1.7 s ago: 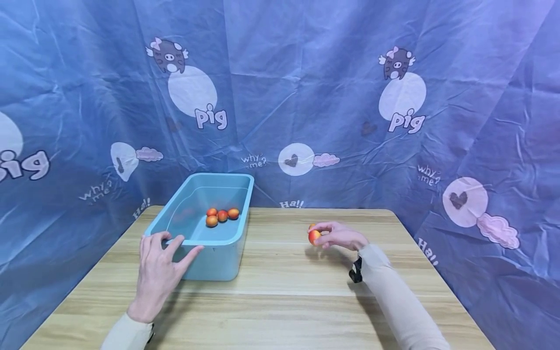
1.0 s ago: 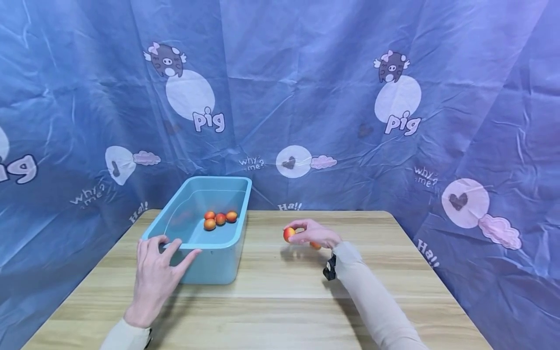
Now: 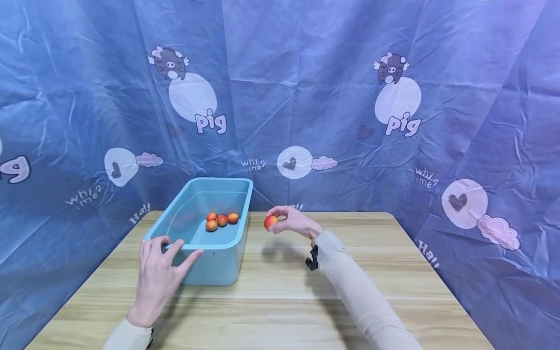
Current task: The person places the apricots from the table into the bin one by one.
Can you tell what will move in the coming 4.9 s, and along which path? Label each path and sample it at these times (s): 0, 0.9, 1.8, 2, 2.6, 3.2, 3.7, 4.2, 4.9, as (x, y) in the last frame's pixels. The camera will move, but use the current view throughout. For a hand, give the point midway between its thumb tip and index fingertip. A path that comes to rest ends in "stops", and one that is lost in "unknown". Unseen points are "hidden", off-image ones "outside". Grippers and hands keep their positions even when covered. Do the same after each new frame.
red-orange apricot: (270, 223) (258, 203) (235, 192) (231, 191) (233, 192) (233, 193) (231, 194) (229, 236) (229, 236)
right hand: (272, 226) (259, 205) (235, 193) (232, 191) (235, 191) (235, 192) (234, 192) (237, 191) (244, 196)

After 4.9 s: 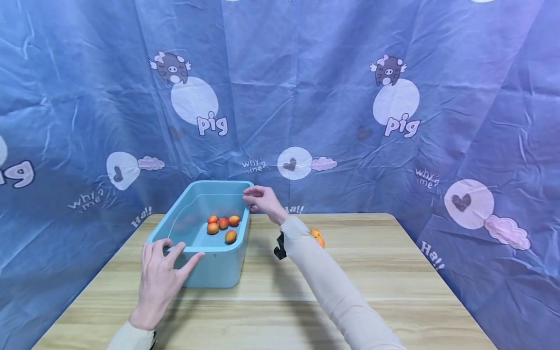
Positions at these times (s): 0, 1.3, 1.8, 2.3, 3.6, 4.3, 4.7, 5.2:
orange apricot: (321, 243) (321, 243) (321, 243) (321, 243) (325, 245) (326, 243) (328, 239) (325, 231)
right hand: (246, 197) (286, 218) (303, 223) (319, 231) (326, 248) (329, 247) (329, 242) (328, 233)

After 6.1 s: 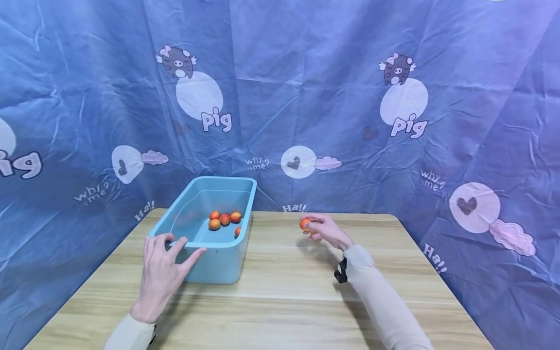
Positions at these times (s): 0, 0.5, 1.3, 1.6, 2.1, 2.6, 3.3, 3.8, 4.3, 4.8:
orange apricot: (305, 224) (298, 218) (285, 215) (280, 214) (268, 209) (262, 204) (239, 189) (235, 189) (233, 192) (239, 227)
right hand: (308, 224) (300, 222) (286, 217) (280, 217) (269, 212) (263, 205) (239, 188) (235, 189) (232, 193) (236, 188)

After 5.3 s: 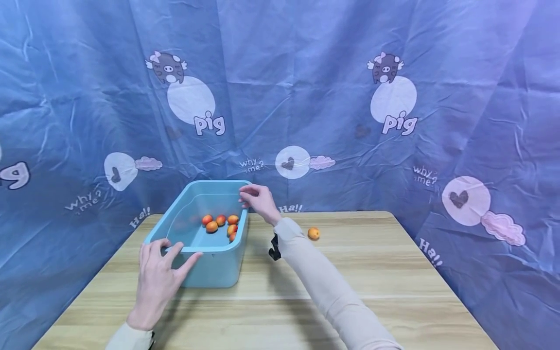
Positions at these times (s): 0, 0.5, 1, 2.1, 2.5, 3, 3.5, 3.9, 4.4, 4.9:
yellow-orange apricot: (314, 233) (314, 233) (314, 233) (314, 233) (314, 233) (314, 233) (313, 234) (313, 237) (309, 233) (305, 226)
right hand: (243, 193) (259, 201) (279, 208) (322, 219) (326, 226) (320, 232) (315, 237) (315, 239) (313, 235) (308, 229)

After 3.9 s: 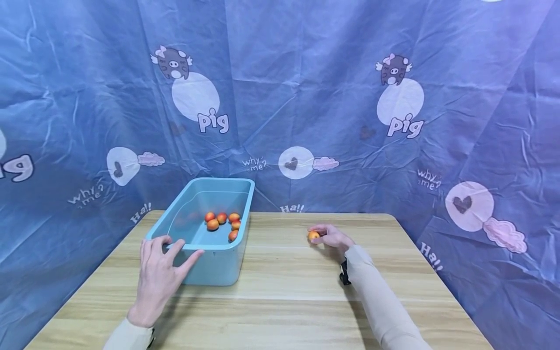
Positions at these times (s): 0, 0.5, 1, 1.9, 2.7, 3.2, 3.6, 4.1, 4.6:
yellow-orange apricot: (313, 237) (310, 233) (305, 226) (287, 218) (274, 205) (260, 198) (246, 192) (231, 190) (227, 194)
right hand: (316, 238) (313, 235) (308, 228) (289, 218) (276, 207) (263, 199) (248, 193) (233, 190) (226, 196)

